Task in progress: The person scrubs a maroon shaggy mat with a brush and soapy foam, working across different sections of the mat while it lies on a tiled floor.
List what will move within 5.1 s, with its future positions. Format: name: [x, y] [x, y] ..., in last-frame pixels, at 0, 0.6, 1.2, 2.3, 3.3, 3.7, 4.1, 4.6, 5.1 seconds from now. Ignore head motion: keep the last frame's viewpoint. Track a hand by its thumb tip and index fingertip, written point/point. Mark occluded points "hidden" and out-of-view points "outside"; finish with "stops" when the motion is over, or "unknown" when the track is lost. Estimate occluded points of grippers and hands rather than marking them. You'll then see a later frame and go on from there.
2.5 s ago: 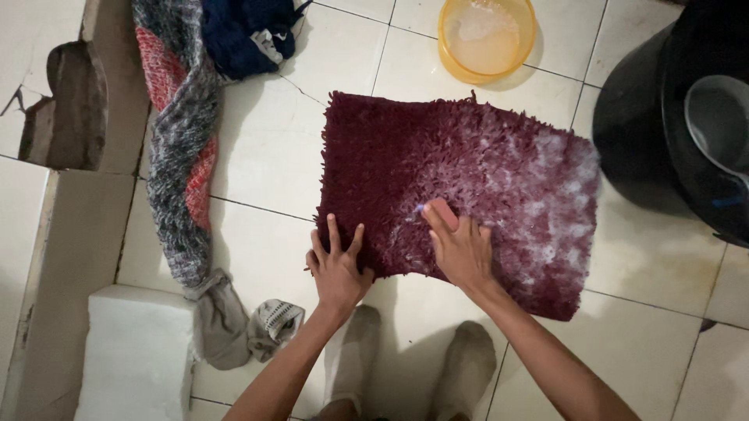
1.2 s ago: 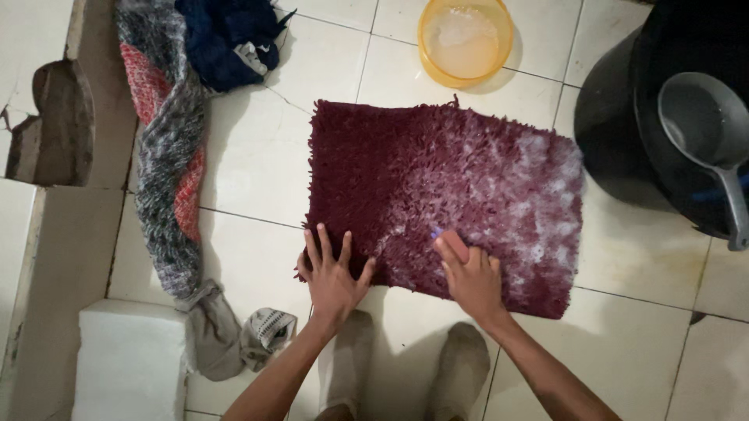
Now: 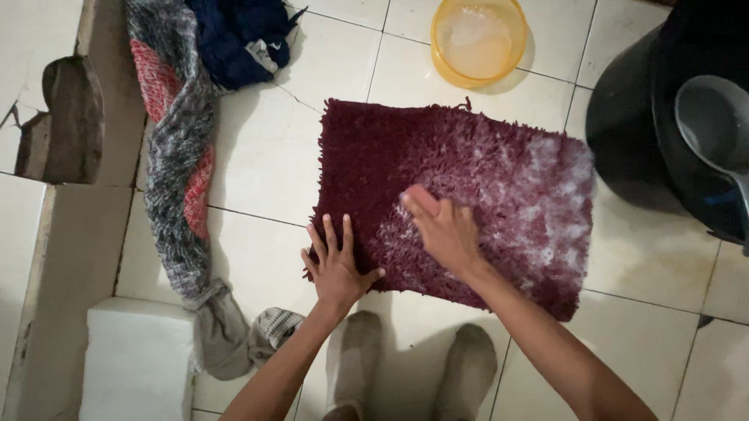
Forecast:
pink scrub brush: [424, 201] [416, 198] [428, 202] [425, 184] [423, 176] [386, 240] [415, 184] [443, 164] [446, 209]
left hand: [383, 276]/[344, 217] [385, 276]/[345, 216] [386, 281]/[346, 218] [384, 279]/[345, 217] [385, 279]/[344, 218] [384, 282]/[343, 217] [385, 282]/[345, 218] [385, 283]/[344, 218] [392, 219]/[369, 167]
right hand: [413, 218]/[405, 203] [414, 218]/[396, 197] [419, 212]/[408, 199] [415, 198]/[403, 174] [414, 195]/[404, 184] [386, 241]/[364, 242] [408, 202]/[403, 190] [437, 188]/[429, 160] [438, 229]/[450, 195]

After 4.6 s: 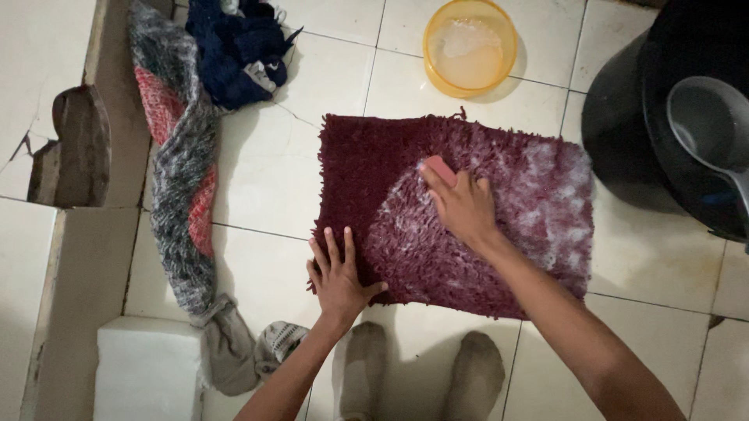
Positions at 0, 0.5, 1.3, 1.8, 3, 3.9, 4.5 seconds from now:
pink scrub brush: [440, 172] [445, 216] [401, 208] [396, 224] [403, 201] [432, 171] [423, 183]
left hand: [387, 291]/[345, 228] [392, 227]/[369, 178] [391, 246]/[360, 193] [393, 250]/[362, 195] stops
right hand: [436, 196]/[427, 169] [438, 236]/[449, 203] [401, 216]/[404, 216] [393, 232]/[375, 220] [401, 204]/[395, 209] [425, 187]/[415, 159] [419, 194]/[404, 167]

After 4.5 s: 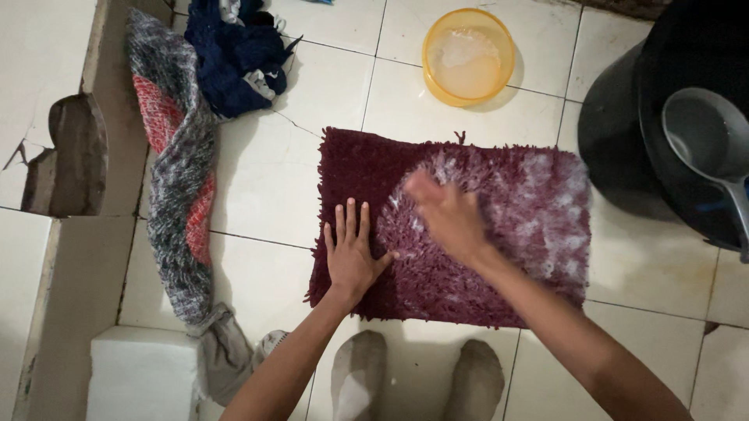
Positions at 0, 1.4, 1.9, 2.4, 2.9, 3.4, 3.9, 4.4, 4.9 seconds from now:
pink scrub brush: [424, 189] [399, 191] [394, 183] [393, 199] [426, 172] [444, 156] [426, 145] [414, 165] [388, 203]
right hand: [420, 200]/[405, 174] [396, 195]/[413, 208] [395, 193]/[384, 175] [387, 216]/[371, 197] [427, 193]/[415, 183] [429, 170]/[424, 138] [415, 169]/[403, 140] [415, 181]/[397, 158] [392, 212]/[360, 207]

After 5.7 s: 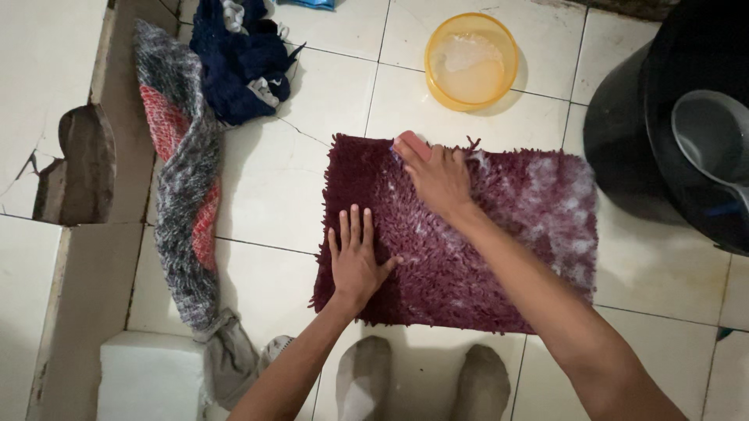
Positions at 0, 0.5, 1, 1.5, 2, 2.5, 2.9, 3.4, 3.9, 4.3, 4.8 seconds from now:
pink scrub brush: [414, 147] [428, 148] [412, 168] [383, 213] [382, 224] [394, 199] [432, 166] [409, 192] [445, 207] [441, 190] [417, 191]
left hand: [401, 259]/[364, 210] [403, 262]/[365, 212] [402, 262]/[364, 213] [394, 261]/[356, 221] [390, 261]/[358, 222] [393, 260]/[355, 221] [394, 260]/[355, 221] [393, 258]/[355, 220] [394, 258]/[353, 218] [388, 252]/[355, 214] [381, 267]/[352, 235]
right hand: [408, 171]/[398, 144] [419, 165]/[412, 137] [414, 179]/[399, 172] [376, 226]/[361, 209] [379, 236]/[360, 216] [399, 215]/[388, 208] [420, 178]/[416, 163] [407, 204]/[395, 196] [437, 227]/[434, 196] [430, 208]/[428, 176] [411, 199]/[399, 190]

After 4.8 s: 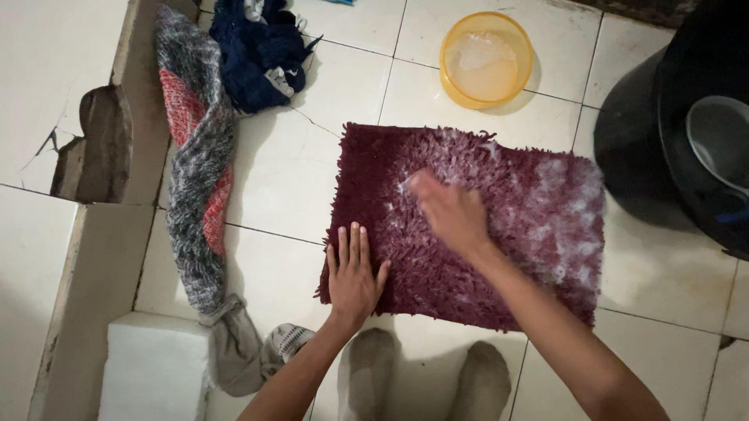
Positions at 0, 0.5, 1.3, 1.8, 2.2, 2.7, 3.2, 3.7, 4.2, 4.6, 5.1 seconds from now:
pink scrub brush: [427, 187] [398, 226] [432, 186] [427, 187] [391, 244] [402, 232] [420, 216] [451, 200] [436, 222] [386, 263] [435, 229]
left hand: [387, 261]/[360, 228] [388, 261]/[361, 228] [389, 262]/[361, 228] [388, 262]/[360, 228] [387, 262]/[362, 227] [389, 261]/[362, 227] [388, 261]/[361, 226] [386, 262]/[361, 227] [382, 274]/[356, 236] stops
right hand: [420, 195]/[409, 186] [392, 235]/[381, 219] [422, 200]/[420, 174] [421, 204]/[411, 184] [388, 251]/[369, 239] [403, 246]/[386, 223] [417, 234]/[408, 213] [440, 220]/[445, 188] [428, 240]/[420, 213] [381, 280]/[371, 256] [422, 244]/[419, 216]

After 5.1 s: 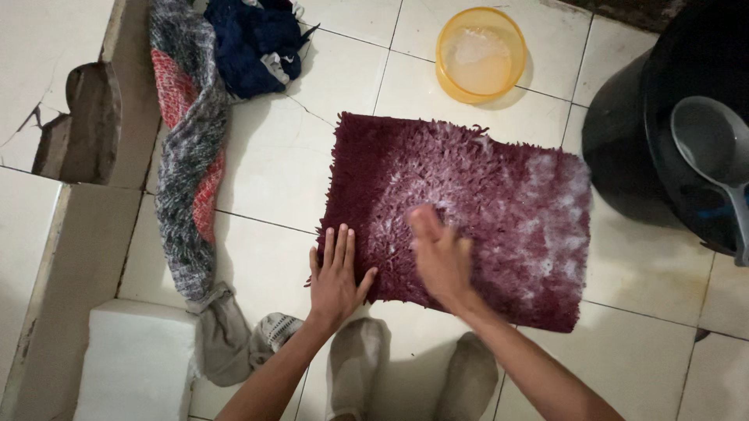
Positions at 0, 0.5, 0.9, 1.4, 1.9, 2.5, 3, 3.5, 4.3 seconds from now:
pink scrub brush: [427, 225] [460, 219] [475, 199] [463, 208] [451, 222] [443, 227] [436, 240] [432, 243] [404, 251]
maroon shaggy mat: [454, 216] [453, 220] [462, 216] [469, 210] stops
left hand: [374, 268]/[348, 230] [376, 272]/[348, 232] [388, 259]/[362, 217] [385, 243]/[368, 210] [380, 260]/[353, 225] [381, 261]/[351, 226] [372, 257]/[353, 226] [372, 258]/[357, 225] [366, 261]/[335, 238]
right hand: [413, 240]/[411, 212] [448, 241]/[452, 209] [469, 222]/[471, 192] [453, 220]/[466, 211] [437, 243]/[428, 213] [430, 248]/[424, 221] [426, 256]/[418, 232] [425, 262]/[430, 251] [400, 258]/[403, 257]

